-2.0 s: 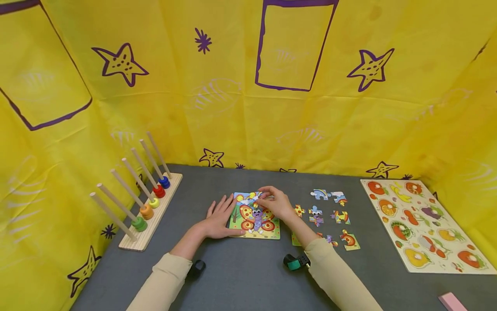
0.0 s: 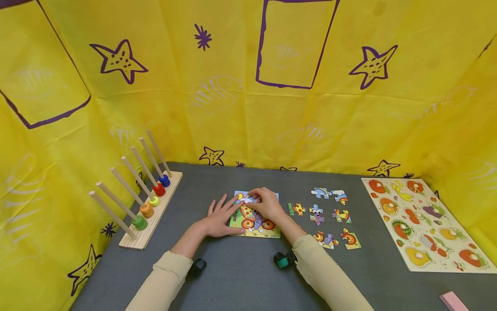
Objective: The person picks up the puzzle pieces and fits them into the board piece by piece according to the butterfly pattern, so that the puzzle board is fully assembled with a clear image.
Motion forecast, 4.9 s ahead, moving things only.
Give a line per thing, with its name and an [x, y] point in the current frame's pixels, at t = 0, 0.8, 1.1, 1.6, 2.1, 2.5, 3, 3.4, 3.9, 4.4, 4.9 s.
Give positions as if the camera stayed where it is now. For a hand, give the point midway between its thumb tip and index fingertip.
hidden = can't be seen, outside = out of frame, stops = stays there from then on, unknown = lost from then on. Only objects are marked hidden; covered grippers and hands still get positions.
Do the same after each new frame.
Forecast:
rainbow puzzle piece: [320, 193] [320, 191] [320, 191] [321, 192] [316, 192] [291, 193] [254, 199] stops
right hand: [244, 201] [300, 188] [319, 190] [322, 192] [320, 189] [294, 189] [260, 194] [256, 196] [255, 198] [257, 202] [257, 202]

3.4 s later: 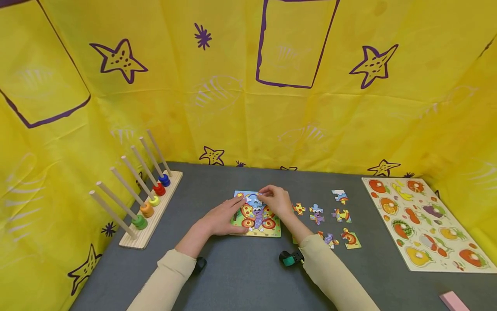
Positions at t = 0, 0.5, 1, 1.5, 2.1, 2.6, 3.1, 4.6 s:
cloud corner puzzle piece: [339, 196] [339, 196] [339, 196] [339, 196] [339, 196] [339, 196] [341, 194] [279, 195]
left hand: [244, 216] [246, 215] [248, 213] [253, 212] [257, 214] stops
right hand: [256, 196] [255, 197] [257, 201] [257, 201] [277, 192] [323, 188] [342, 194] [281, 194]

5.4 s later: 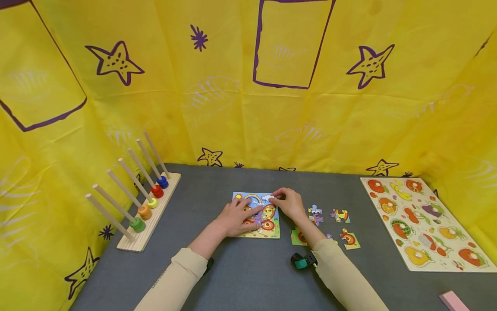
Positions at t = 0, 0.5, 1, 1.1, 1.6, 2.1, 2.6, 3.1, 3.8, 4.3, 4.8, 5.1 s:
tree and wing puzzle piece: hidden hidden hidden hidden hidden hidden [295, 208] [296, 208] [274, 209] [245, 211] [239, 211] [239, 210]
left hand: [258, 218] [258, 218] [258, 218] [258, 218] [259, 216] [259, 212] [239, 213] [232, 222] stops
right hand: [268, 199] [269, 199] [266, 201] [265, 203] [264, 203] [273, 202] [300, 208] [298, 211] [277, 207] [248, 210] [245, 210] [244, 211]

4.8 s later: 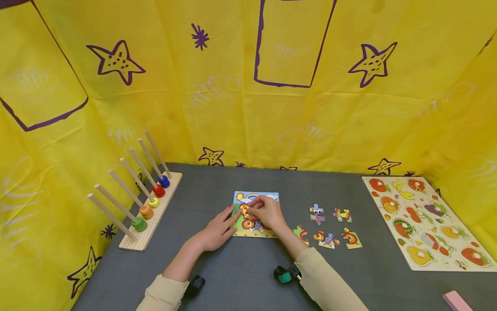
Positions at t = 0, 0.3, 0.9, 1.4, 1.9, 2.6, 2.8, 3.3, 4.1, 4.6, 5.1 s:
butterfly face puzzle piece: [317, 213] [317, 213] [317, 213] [317, 213] [317, 213] [318, 212] [318, 211] [318, 211] [282, 210] [259, 212] [257, 213]
right hand: [246, 209] [245, 210] [243, 214] [243, 213] [252, 213] [308, 211] [316, 213] [317, 216] [283, 206] [258, 205] [257, 209]

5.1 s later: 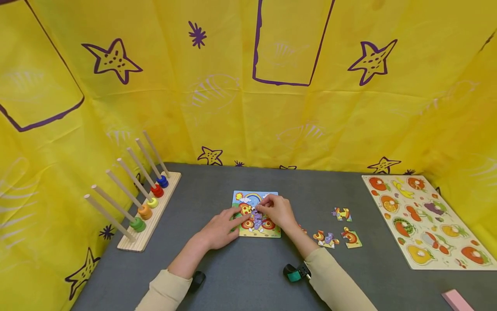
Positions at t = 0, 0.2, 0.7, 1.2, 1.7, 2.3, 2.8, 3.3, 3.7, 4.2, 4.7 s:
spotted yellow wing puzzle piece: [342, 213] [342, 213] [342, 213] [342, 213] [342, 213] [342, 213] [342, 213] [342, 213] [341, 213] [308, 207] [272, 210]
right hand: [256, 208] [256, 209] [256, 209] [256, 209] [255, 207] [257, 207] [297, 202] [343, 213] [344, 215] [313, 205] [276, 208]

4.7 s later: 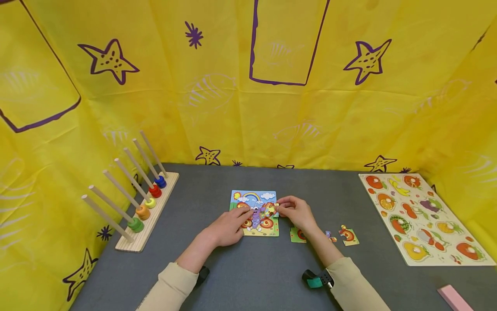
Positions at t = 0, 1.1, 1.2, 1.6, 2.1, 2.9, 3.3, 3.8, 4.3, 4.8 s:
green grass corner puzzle piece: [297, 236] [297, 236] [297, 236] [297, 236] [297, 236] [297, 233] [286, 226] [237, 223] stops
left hand: [245, 221] [249, 221] [249, 221] [249, 221] [248, 221] [230, 239] [230, 240] [234, 241] stops
right hand: [274, 207] [269, 209] [269, 209] [268, 210] [268, 213] [298, 237] [286, 225] [244, 217] [239, 221] [240, 220]

